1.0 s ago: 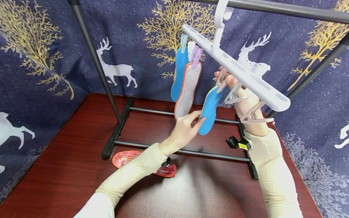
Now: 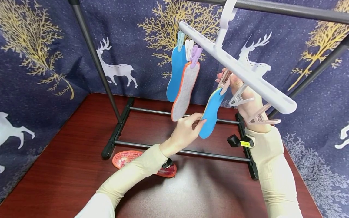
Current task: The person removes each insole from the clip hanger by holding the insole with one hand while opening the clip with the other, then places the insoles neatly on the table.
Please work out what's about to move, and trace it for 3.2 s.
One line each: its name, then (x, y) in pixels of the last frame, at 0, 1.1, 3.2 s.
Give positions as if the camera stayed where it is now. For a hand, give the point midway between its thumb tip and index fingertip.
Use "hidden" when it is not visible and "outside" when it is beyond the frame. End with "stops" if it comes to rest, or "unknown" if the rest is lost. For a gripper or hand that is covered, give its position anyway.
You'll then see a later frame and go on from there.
blue and beige insole: (211, 113) (207, 118) (211, 129)
left hand: (206, 120) (202, 125) (201, 134)

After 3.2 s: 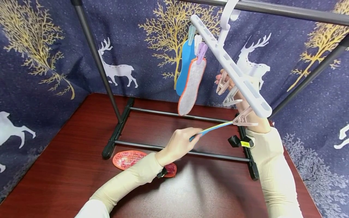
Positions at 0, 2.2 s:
blue and beige insole: (211, 129) (206, 144)
left hand: (202, 134) (198, 145)

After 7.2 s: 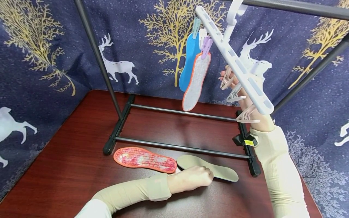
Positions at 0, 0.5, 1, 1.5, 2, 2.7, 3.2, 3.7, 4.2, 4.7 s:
white clip hanger: (229, 54) (230, 55) (230, 55) (230, 55) (231, 55) (231, 56) (231, 55) (232, 55) (233, 54) (236, 55)
left hand: (205, 178) (205, 182) (204, 184) (202, 185) (199, 175) (190, 143) (184, 127) (179, 109) (177, 90) (180, 80)
right hand: (229, 73) (229, 74) (228, 74) (229, 75) (229, 74) (236, 80) (235, 73) (237, 72) (240, 72) (243, 70)

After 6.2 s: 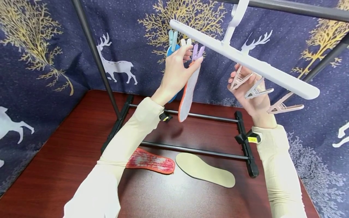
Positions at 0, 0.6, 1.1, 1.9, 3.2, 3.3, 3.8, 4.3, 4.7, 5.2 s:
gray insole with orange trim: (189, 91) (189, 91) (189, 91) (189, 91) (196, 102) (196, 102) (197, 102) (197, 102) (199, 105) (200, 105)
white clip hanger: (233, 54) (234, 55) (239, 53) (240, 53) (243, 53) (243, 53) (242, 54) stops
left hand: (196, 51) (201, 47) (201, 50) (201, 53) (205, 56) stops
right hand: (244, 70) (244, 70) (249, 68) (216, 85) (198, 96) (198, 97) (199, 97) (199, 98) (200, 101) (202, 100)

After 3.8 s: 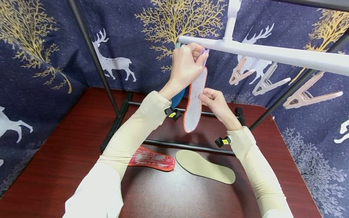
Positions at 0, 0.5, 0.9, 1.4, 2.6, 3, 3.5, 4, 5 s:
gray insole with orange trim: (195, 99) (196, 100) (197, 102) (200, 102) (210, 102) (213, 104) (216, 109) (217, 113) (224, 122)
white clip hanger: (243, 49) (242, 48) (242, 48) (240, 48) (239, 47) (239, 46) (239, 45) (238, 44) (237, 42)
left hand: (205, 51) (206, 52) (206, 53) (205, 52) (199, 53) (198, 53) (196, 53) (195, 52) (192, 52)
right hand: (198, 94) (198, 95) (199, 98) (202, 97) (212, 95) (215, 96) (217, 100) (218, 105) (225, 112)

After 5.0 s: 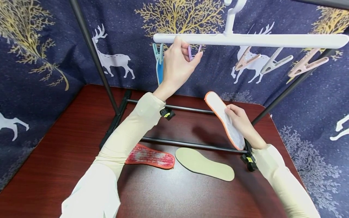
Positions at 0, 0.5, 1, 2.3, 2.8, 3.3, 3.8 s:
gray insole with orange trim: (225, 121) (230, 124) (234, 127) (243, 131) (247, 134) (252, 135) (256, 136)
right hand: (224, 110) (230, 113) (232, 115) (242, 120) (247, 124) (252, 126) (258, 128)

